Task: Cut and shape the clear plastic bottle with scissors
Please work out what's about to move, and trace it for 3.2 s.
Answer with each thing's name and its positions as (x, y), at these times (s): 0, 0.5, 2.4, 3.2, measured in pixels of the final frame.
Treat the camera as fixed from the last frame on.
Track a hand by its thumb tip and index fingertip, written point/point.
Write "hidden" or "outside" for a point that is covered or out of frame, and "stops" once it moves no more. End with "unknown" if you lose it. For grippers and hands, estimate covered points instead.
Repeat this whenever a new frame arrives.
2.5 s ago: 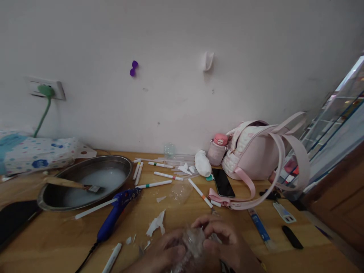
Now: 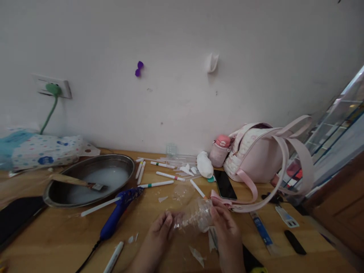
clear plastic bottle: (193, 218) (195, 218) (212, 215) (206, 217)
left hand: (178, 214)/(178, 218) (174, 213)/(180, 216) (190, 243)/(188, 211) (159, 195)/(164, 183)
right hand: (212, 207)/(209, 208) (214, 207)/(210, 206) (243, 202)/(238, 200) (221, 204)/(218, 202)

